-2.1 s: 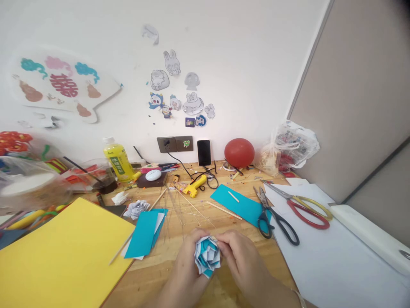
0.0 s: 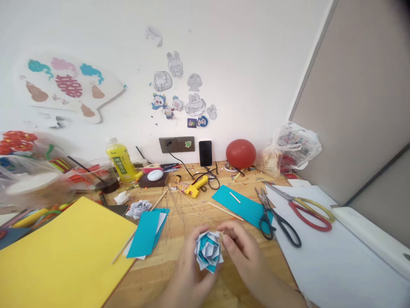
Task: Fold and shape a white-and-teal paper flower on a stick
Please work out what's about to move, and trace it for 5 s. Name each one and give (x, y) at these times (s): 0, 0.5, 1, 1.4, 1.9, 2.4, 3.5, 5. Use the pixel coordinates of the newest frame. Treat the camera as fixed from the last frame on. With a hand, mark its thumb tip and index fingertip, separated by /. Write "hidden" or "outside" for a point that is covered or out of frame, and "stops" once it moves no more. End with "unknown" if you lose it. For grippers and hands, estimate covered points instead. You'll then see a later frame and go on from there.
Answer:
short wooden stick: (221, 234) (222, 232) (221, 238) (219, 242) (217, 244) (220, 246) (216, 245) (221, 245)
left hand: (213, 259)/(210, 231) (217, 266)/(218, 241) (212, 254)/(206, 232) (209, 252)/(207, 237) (211, 254)/(210, 242) (212, 256)/(212, 246) (210, 256)/(211, 245) (207, 250)/(206, 237)
right hand: (225, 234)/(218, 233) (225, 234)/(217, 231) (225, 241)/(218, 241) (221, 245)/(219, 248) (222, 247)/(220, 257) (222, 243)/(217, 240) (221, 248)/(220, 258) (225, 244)/(219, 248)

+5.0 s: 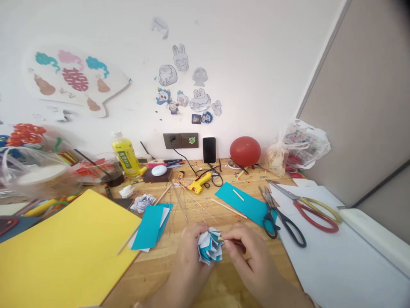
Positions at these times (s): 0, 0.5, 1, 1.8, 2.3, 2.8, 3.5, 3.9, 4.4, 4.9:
right hand: (228, 241)/(222, 244) (224, 250)/(219, 247) (223, 244)/(219, 248) (221, 240)/(218, 246) (223, 240)/(217, 245) (220, 244)/(213, 249) (224, 237)/(216, 241) (222, 240)/(215, 242) (222, 233)/(221, 240) (223, 241)/(216, 244)

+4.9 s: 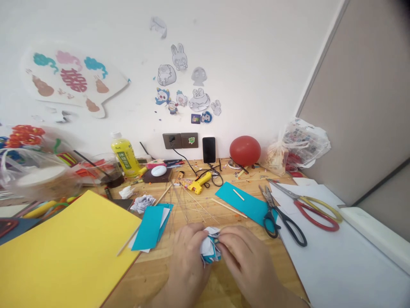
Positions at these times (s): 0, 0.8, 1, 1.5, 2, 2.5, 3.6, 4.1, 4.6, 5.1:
white-and-teal paper flower: (211, 246) (212, 240) (213, 237) (215, 247) (217, 250) (216, 250) (218, 254) stops
short wooden stick: (218, 240) (233, 220) (230, 220) (220, 237) (225, 239) (224, 240) (224, 245) (223, 248) (223, 238) (224, 241)
left hand: (205, 242)/(210, 234) (214, 245)/(213, 228) (218, 247)/(216, 226) (222, 254)/(226, 234) (219, 256)/(227, 237) (218, 258)/(226, 240) (217, 263)/(227, 244) (218, 261)/(227, 244) stops
right hand: (223, 241)/(217, 244) (233, 222)/(231, 220) (231, 220)/(229, 221) (224, 237)/(220, 242) (220, 242)/(225, 242) (222, 237)/(223, 248) (225, 244)/(223, 252) (223, 248)/(225, 253) (223, 239)/(223, 245) (222, 241)/(224, 247)

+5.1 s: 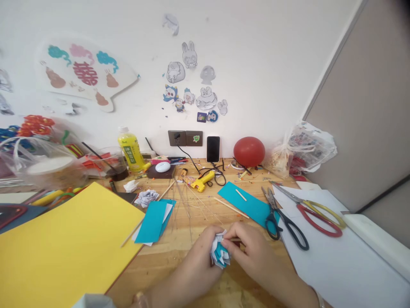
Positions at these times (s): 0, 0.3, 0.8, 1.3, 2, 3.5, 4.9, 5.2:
short wooden stick: (225, 240) (222, 236) (225, 230) (225, 232) (228, 225) (228, 237) stops
left hand: (220, 258)/(230, 240) (220, 258)/(231, 238) (218, 258)/(223, 231) (218, 259)/(223, 237) (227, 262)/(224, 227) (224, 259)/(221, 230) stops
right hand: (224, 239)/(226, 246) (225, 235)/(226, 242) (229, 229)/(227, 235) (228, 232)/(226, 239) (226, 225)/(226, 233) (228, 236)/(228, 244) (230, 240)/(226, 247) (231, 241)/(225, 250)

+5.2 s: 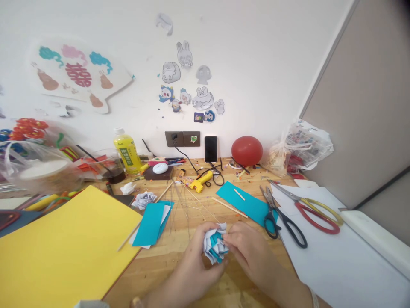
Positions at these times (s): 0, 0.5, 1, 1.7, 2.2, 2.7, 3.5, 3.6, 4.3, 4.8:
white-and-teal paper flower: (216, 245) (216, 245) (216, 247) (218, 248) (217, 244) (219, 249) (221, 252) (220, 251) (222, 254) (222, 255)
short wooden stick: (224, 238) (224, 239) (225, 238) (225, 236) (239, 220) (226, 240) (226, 241) stops
left hand: (222, 259)/(218, 230) (221, 260)/(219, 231) (224, 260)/(221, 232) (219, 264)/(221, 232) (223, 261)/(217, 228) (221, 270)/(226, 233) (219, 272)/(226, 236) (219, 269)/(227, 235) (217, 273)/(230, 232) (219, 274)/(230, 238)
right hand: (229, 242)/(224, 251) (225, 240)/(225, 250) (226, 236)/(227, 245) (227, 232)/(225, 243) (239, 213)/(239, 224) (225, 243)/(222, 243) (226, 238)/(223, 245) (227, 237)/(223, 244) (225, 246)/(221, 241) (238, 245)/(222, 242)

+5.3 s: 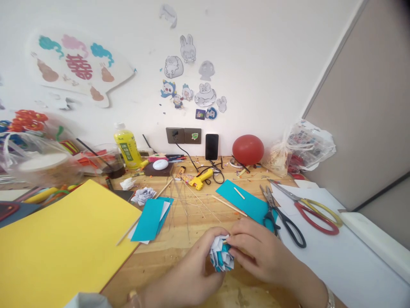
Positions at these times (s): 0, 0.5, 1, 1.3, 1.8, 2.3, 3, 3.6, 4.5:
right hand: (234, 248)/(226, 245) (232, 246)/(226, 247) (232, 247)/(225, 248) (231, 246)/(225, 247) (229, 251)/(224, 253) (229, 250)/(224, 251) (228, 247)/(227, 255) (232, 251)/(225, 251) (224, 240)/(224, 247)

